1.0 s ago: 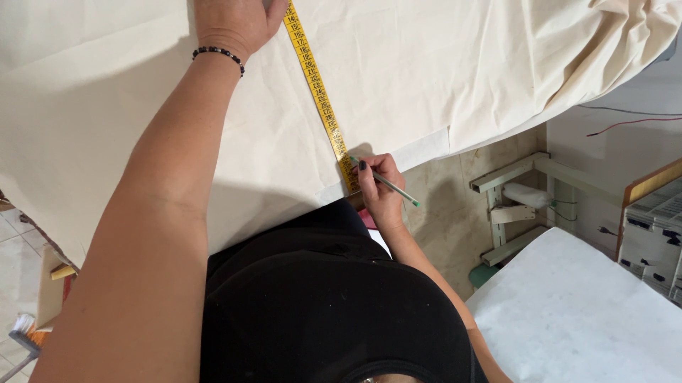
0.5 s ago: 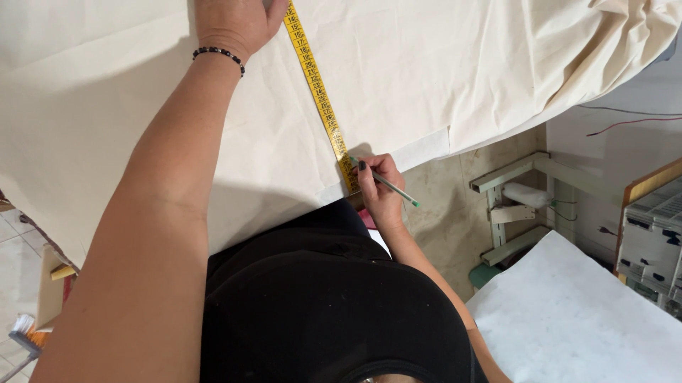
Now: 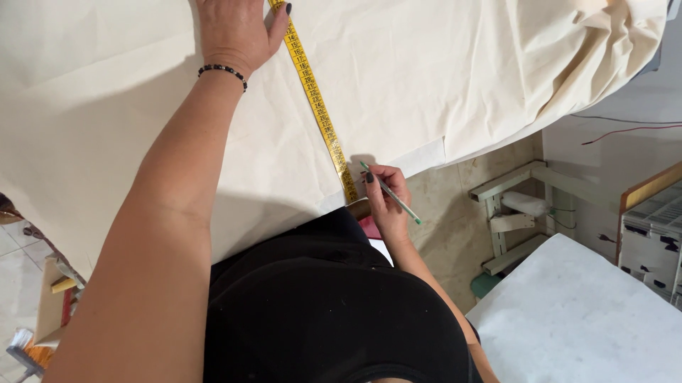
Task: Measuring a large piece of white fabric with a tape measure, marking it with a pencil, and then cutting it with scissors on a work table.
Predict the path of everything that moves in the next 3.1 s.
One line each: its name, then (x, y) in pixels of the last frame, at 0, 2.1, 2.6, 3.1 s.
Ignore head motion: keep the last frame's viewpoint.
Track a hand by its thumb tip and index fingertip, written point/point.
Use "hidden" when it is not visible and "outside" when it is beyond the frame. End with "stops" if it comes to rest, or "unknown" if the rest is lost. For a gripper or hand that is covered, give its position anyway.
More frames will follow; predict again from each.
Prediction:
pen with green ends: (391, 194) (388, 179) (408, 176) (385, 192)
right hand: (371, 176)/(371, 170) (366, 175)/(367, 159) (375, 176)/(369, 170) (359, 190)/(365, 171)

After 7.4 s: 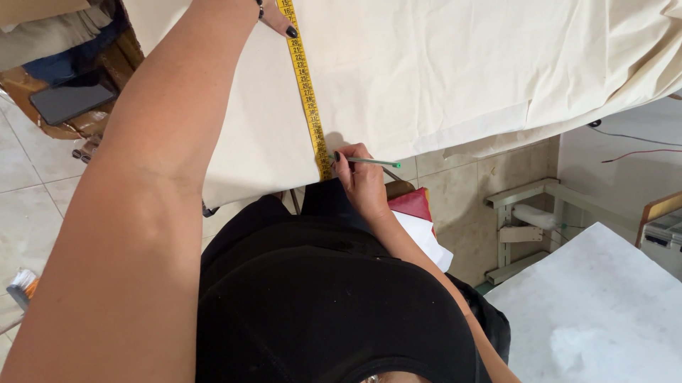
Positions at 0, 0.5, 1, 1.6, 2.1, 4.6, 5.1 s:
yellow tape measure: hidden hidden (301, 62) (211, 80) (218, 68) (247, 81) (239, 78)
pen with green ends: (369, 162) (370, 164) (348, 196) (299, 218) (292, 216) (330, 170) (324, 168)
right hand: (337, 156)/(338, 155) (339, 157)/(340, 157) (323, 183)/(336, 172) (266, 215)/(266, 203) (261, 201)/(251, 189) (295, 178)/(294, 173) (300, 174)/(297, 172)

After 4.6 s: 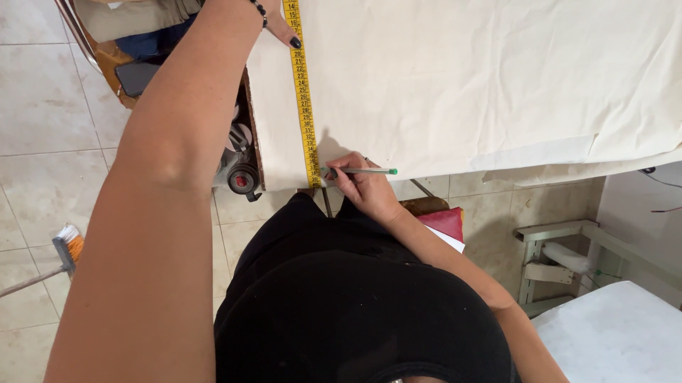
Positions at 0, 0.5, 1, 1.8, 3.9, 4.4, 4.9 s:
yellow tape measure: (300, 77) (294, 73) (287, 68) (398, 98) (510, 70) (505, 74) (519, 56)
pen with green ends: (364, 170) (360, 168) (308, 198) (430, 204) (527, 174) (521, 177) (520, 183)
right hand: (331, 173)/(330, 168) (336, 171)/(333, 168) (319, 202)/(319, 187) (419, 222)/(414, 212) (511, 175)/(509, 183) (508, 179)/(504, 183) (511, 184)/(505, 191)

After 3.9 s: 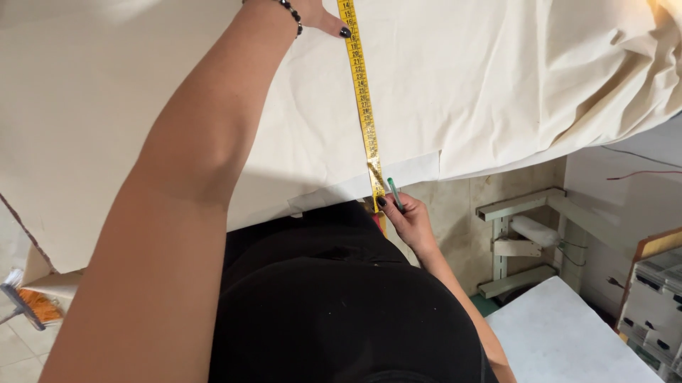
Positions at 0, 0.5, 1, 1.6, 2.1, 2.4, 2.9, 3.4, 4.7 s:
yellow tape measure: (360, 85) (365, 86) (353, 74) (436, 69) (383, 160) (334, 170) (325, 128) (418, 61) hidden
pen with green ends: (395, 195) (398, 195) (393, 203) (460, 194) (517, 183) (502, 135) (470, 174) (445, 191) hidden
right hand: (378, 198)/(379, 206) (385, 198)/(383, 202) (383, 205)/(379, 213) (446, 198)/(439, 206) (498, 190)/(492, 184) (484, 147)/(480, 151) (459, 185)/(448, 185) (436, 199)/(428, 201) outside

